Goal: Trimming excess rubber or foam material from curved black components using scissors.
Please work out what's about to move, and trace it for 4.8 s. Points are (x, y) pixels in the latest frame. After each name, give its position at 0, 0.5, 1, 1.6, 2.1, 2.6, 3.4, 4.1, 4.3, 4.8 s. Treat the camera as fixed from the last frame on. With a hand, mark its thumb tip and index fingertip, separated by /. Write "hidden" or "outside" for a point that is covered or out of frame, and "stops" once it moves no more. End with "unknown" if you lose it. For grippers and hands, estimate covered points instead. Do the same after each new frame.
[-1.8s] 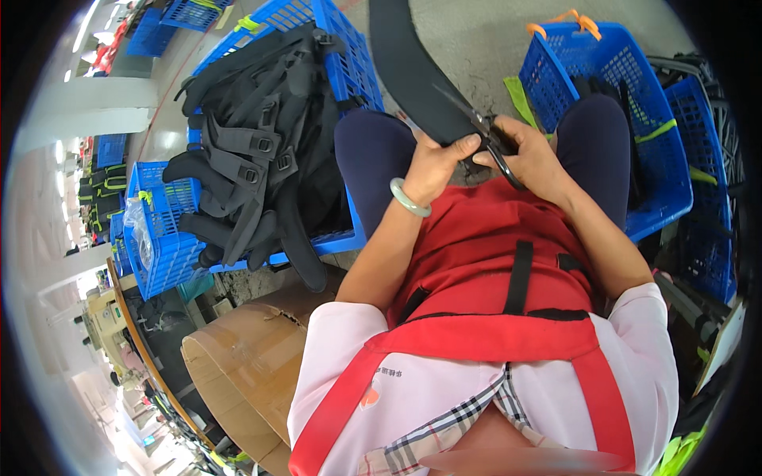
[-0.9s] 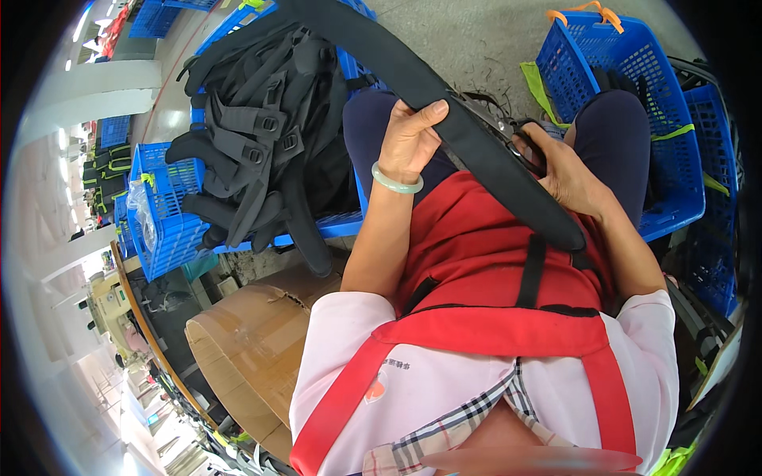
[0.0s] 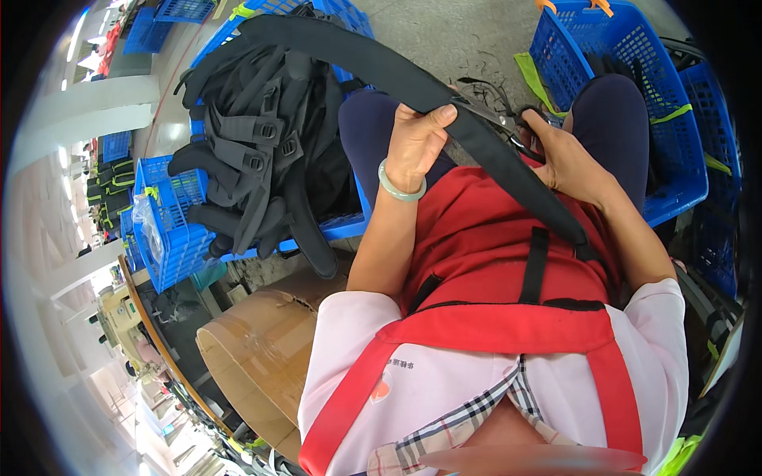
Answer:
black-handled scissors: (507, 124) (505, 131) (506, 120) (539, 92) (688, 96) (637, 113) (615, 42) (554, 69) (486, 58) (515, 74)
curved black padded strap: (423, 90) (423, 88) (424, 90) (456, 96) (656, 88) (637, 101) hidden hidden hidden hidden
curved black padded strap: hidden hidden hidden hidden hidden hidden (231, 178) (269, 122) (325, 36) (381, 28)
left hand: (448, 112)/(444, 93) (446, 109)/(441, 92) (450, 110)/(445, 93) (455, 99)/(450, 84) (485, 92)/(496, 81) (486, 104)/(491, 94) (256, 148)/(234, 155) (343, 133)/(331, 119) (444, 106)/(431, 86) (452, 88)/(445, 78)
right hand: (517, 168)/(527, 133) (502, 160)/(509, 143) (521, 167)/(529, 131) (523, 130)/(523, 121) (666, 103)/(664, 95) (621, 109)/(621, 114) (616, 56)/(620, 48) (539, 71)/(541, 70) (472, 91)/(480, 89) (510, 111)/(515, 95)

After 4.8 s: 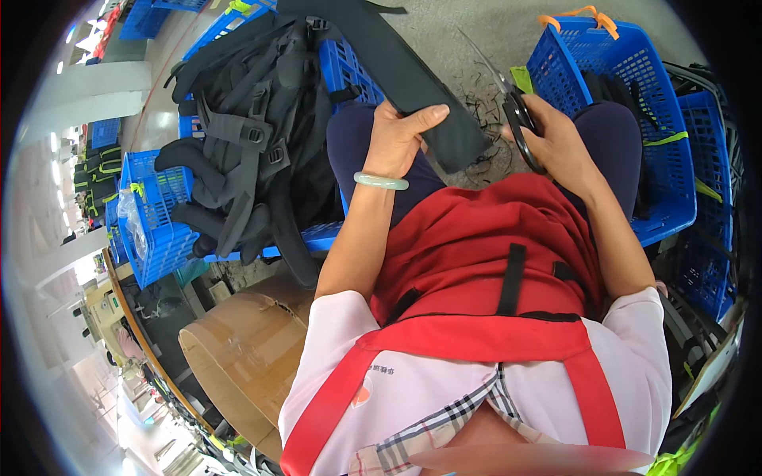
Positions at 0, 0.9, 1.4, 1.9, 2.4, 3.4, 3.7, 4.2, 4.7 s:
black-handled scissors: (510, 98) (496, 149) (498, 145) (491, 147) (494, 148) (495, 146) (485, 137) (483, 138) (470, 124)
curved black padded strap: (375, 42) (363, 52) (369, 52) (367, 59) (369, 63) (375, 59) (377, 69) (376, 79) (375, 79)
left hand: (443, 110)/(437, 98) (439, 118)/(430, 105) (443, 119)/(436, 106) (439, 121)/(432, 107) (442, 125)/(437, 109) (434, 124)/(430, 110) (433, 117)/(429, 105) (432, 124)/(426, 110) (422, 112)/(415, 102)
right hand: (501, 136)/(507, 118) (496, 193)/(506, 163) (492, 182)/(508, 159) (483, 188)/(502, 157) (487, 179)/(502, 155) (491, 177)/(500, 156) (493, 173)/(496, 138) (487, 168)/(495, 146) (478, 154)/(486, 132)

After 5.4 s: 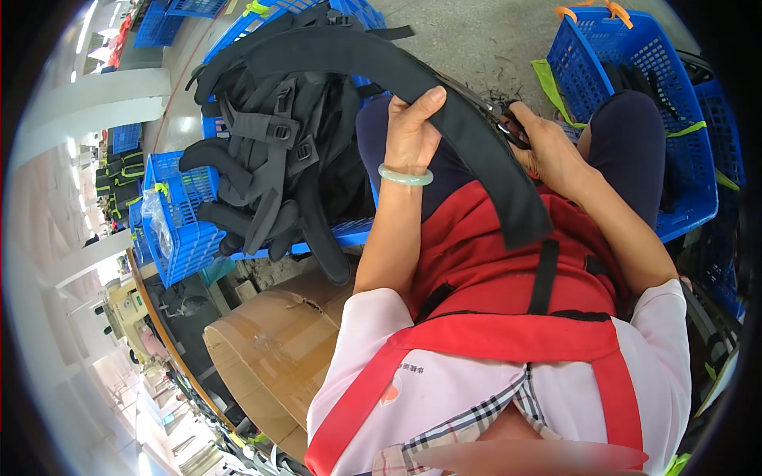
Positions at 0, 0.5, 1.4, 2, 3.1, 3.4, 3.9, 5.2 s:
curved black padded strap: (411, 79) (412, 83) (416, 82) (421, 85) (423, 82) (422, 82) (420, 86) (427, 87)
left hand: (439, 92)/(431, 82) (446, 100)/(437, 89) (445, 101)/(438, 90) (447, 103)/(438, 89) (445, 95)/(436, 84) (450, 99)/(444, 85) (449, 99)/(435, 84) (467, 110)/(458, 90)
right hand: (505, 145)/(512, 122) (506, 152)/(512, 116) (508, 156)/(511, 117) (504, 148)/(513, 127) (493, 150)/(508, 118) (495, 148)/(506, 122) (490, 152)/(505, 114) (499, 155)/(500, 108)

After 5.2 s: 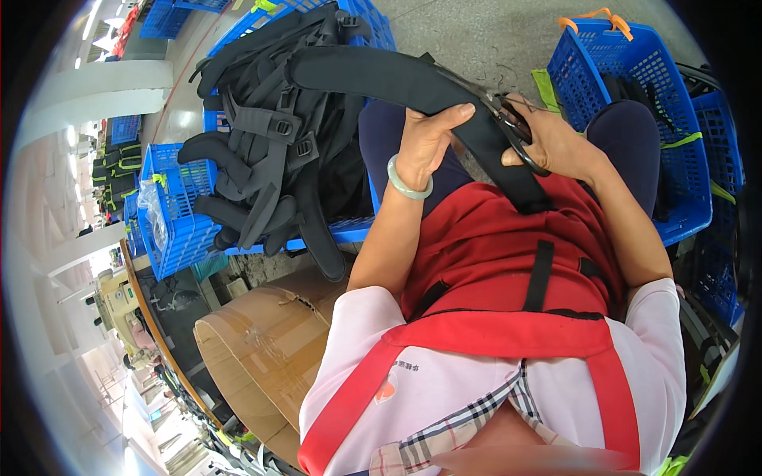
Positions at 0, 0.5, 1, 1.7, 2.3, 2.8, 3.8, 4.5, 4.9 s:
black-handled scissors: (498, 107) (501, 116) (496, 117) (496, 111) (534, 45) (539, 71) (546, 130) (546, 134) (556, 139)
curved black padded strap: (431, 88) (429, 86) (430, 88) (429, 88) (466, 64) (508, 132) (493, 129) (491, 131) (502, 139)
left hand: (468, 111)/(461, 92) (457, 105)/(447, 89) (444, 97)/(436, 83) (449, 102)/(442, 85) (505, 108)/(501, 87) (516, 120)/(516, 107) (488, 98)/(491, 93) (490, 102)/(494, 99) (506, 113)/(509, 110)
right hand: (498, 155)/(500, 112) (499, 145)/(509, 121) (494, 155)/(508, 123) (495, 146)/(514, 121) (514, 77)/(525, 61) (522, 91)/(528, 100) (534, 174)/(562, 142) (537, 173)/(560, 152) (551, 174)/(572, 155)

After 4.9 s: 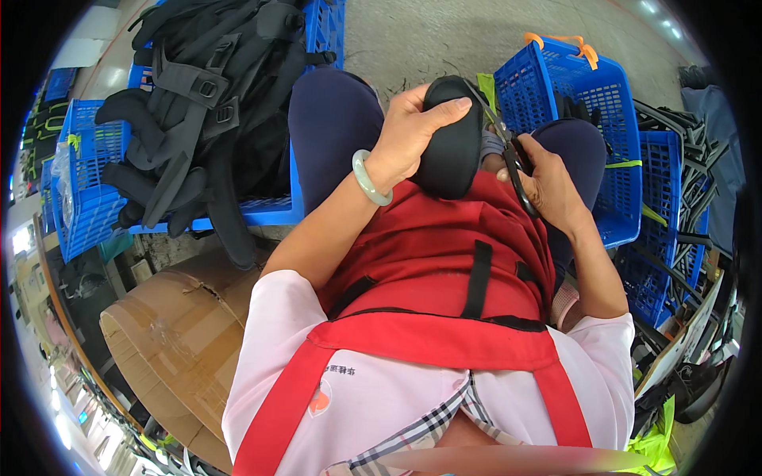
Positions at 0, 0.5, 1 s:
black-handled scissors: (506, 140) (517, 144) (526, 150)
curved black padded strap: (452, 131) (457, 140) (464, 150)
left hand: (464, 106)/(468, 103) (474, 114)/(475, 112) (483, 129)/(487, 125)
right hand: (496, 174)/(518, 159) (508, 184)/(528, 159) (522, 185)/(539, 174)

